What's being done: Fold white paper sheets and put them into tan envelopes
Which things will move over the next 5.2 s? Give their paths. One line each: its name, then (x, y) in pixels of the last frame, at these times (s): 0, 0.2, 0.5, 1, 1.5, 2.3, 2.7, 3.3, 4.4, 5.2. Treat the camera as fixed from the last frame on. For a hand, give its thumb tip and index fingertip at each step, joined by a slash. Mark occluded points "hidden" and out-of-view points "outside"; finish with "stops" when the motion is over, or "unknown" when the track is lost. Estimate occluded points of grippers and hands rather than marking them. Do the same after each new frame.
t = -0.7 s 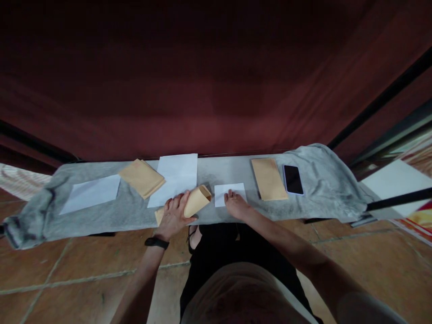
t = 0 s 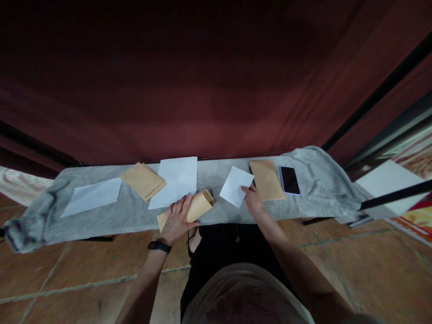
tan envelope: (186, 210) (189, 208) (193, 203) stops
small folded white paper: (236, 186) (240, 195) (239, 195) (243, 194) (242, 198) (242, 199) (242, 200) (241, 199) (241, 199) (238, 200)
left hand: (197, 220)/(191, 196) (199, 221)/(195, 196) (201, 216)/(202, 190) (221, 213)/(218, 193) (239, 220)/(239, 204) (242, 222)/(240, 205) (244, 217)/(241, 202) (247, 202)/(242, 190) (235, 213)/(237, 203) (228, 215)/(231, 208)
right hand: (242, 187)/(241, 185) (247, 195)/(247, 192) (246, 197)/(248, 195) (246, 200)/(248, 199) (247, 204)/(246, 206) (240, 210)/(241, 198) (244, 209)/(244, 197) (247, 209)/(244, 197) (243, 205)/(243, 193) (236, 204)/(236, 194)

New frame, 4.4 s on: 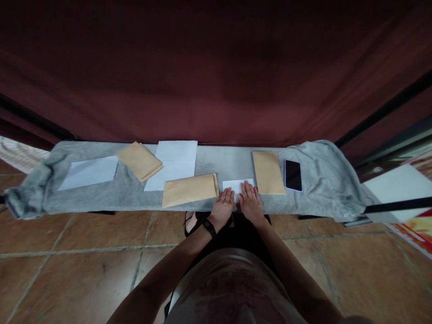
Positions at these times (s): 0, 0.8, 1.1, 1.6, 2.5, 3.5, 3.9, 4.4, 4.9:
left hand: (231, 204)/(233, 194) (223, 205)/(227, 198) (232, 206)/(233, 193) (237, 204)/(238, 190) (236, 196)/(236, 182) (234, 207)/(227, 192) (231, 209)/(228, 193) (208, 209)/(209, 183) (200, 209)/(203, 180)
right hand: (239, 197)/(241, 185) (232, 195)/(233, 184) (234, 194)/(232, 184) (239, 198)/(239, 186) (237, 196)/(236, 185) (238, 196)/(245, 184) (235, 197)/(236, 187) (230, 197)/(229, 187) (230, 197)/(229, 187)

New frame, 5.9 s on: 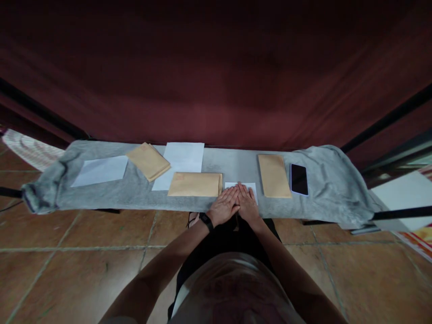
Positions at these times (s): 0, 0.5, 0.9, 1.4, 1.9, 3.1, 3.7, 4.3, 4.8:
tan envelope: (196, 184) (196, 184) (196, 184) (196, 184) (196, 184) (196, 184) (196, 185) (207, 200) (223, 225)
left hand: (238, 207)/(239, 191) (241, 212)/(236, 192) (240, 212)/(236, 192) (239, 211)/(236, 193) (250, 203)/(246, 188) (208, 201)/(209, 173) (210, 199)/(212, 173) (212, 212)/(219, 187) (224, 236)/(243, 222)
right hand: (237, 199)/(235, 188) (242, 197)/(246, 185) (242, 198)/(244, 186) (239, 195)/(241, 184) (245, 201)/(245, 187) (221, 185)/(219, 184) (211, 187)/(210, 184) (232, 206)/(225, 203) unknown

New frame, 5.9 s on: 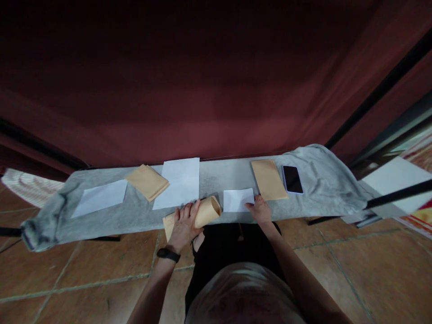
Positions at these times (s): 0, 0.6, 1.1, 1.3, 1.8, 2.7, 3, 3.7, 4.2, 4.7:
tan envelope: (192, 216) (194, 215) (204, 213) (211, 212) (214, 211) (216, 211) (220, 203) (231, 182) stops
small folded white paper: (239, 200) (232, 205) (232, 206) (236, 202) hidden hidden hidden hidden hidden hidden
left hand: (200, 225)/(199, 201) (203, 227)/(201, 200) (212, 226)/(210, 197) (219, 224)/(219, 196) (220, 223)/(225, 197) (220, 221)/(227, 196) (224, 220)/(222, 195) (230, 200)/(227, 193) (227, 198)/(226, 187) (239, 179)/(239, 170)
right hand: (249, 204)/(253, 201) (246, 205)/(244, 208) (239, 206)/(241, 215) (235, 208)/(233, 214) (238, 210)/(238, 205) (239, 211)/(238, 214) (239, 208)/(237, 210) (244, 200)/(242, 200) (243, 205)/(236, 199) (241, 204)/(236, 199)

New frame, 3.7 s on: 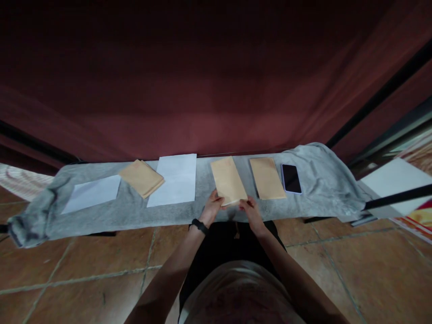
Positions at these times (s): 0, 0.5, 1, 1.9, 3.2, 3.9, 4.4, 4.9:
left hand: (227, 199)/(224, 192) (223, 196)/(223, 185) (237, 177)/(236, 168) (236, 199)/(239, 189) (234, 223)/(237, 203) (234, 222)/(237, 204) (234, 220)/(236, 205) (232, 216)/(236, 206)
right hand: (241, 199)/(239, 199) (240, 204)/(233, 198) (238, 203)/(233, 198) (241, 202)/(236, 199) (227, 183)/(225, 172) (221, 178)/(216, 169) (222, 189)/(217, 182) (228, 191)/(223, 183)

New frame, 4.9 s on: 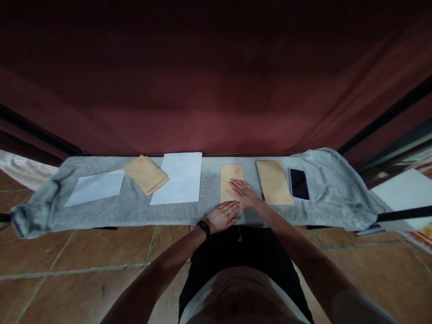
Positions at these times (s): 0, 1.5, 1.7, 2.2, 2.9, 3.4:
left hand: (237, 220)/(241, 209) (237, 214)/(241, 208) (237, 201)/(240, 196) (242, 182)/(245, 171) (242, 194)/(246, 185) (236, 213)/(239, 203)
right hand: (233, 193)/(228, 185) (241, 219)/(238, 205) (241, 219)/(238, 206) (242, 219)/(237, 206) (242, 219)/(237, 207) (244, 214)/(238, 208)

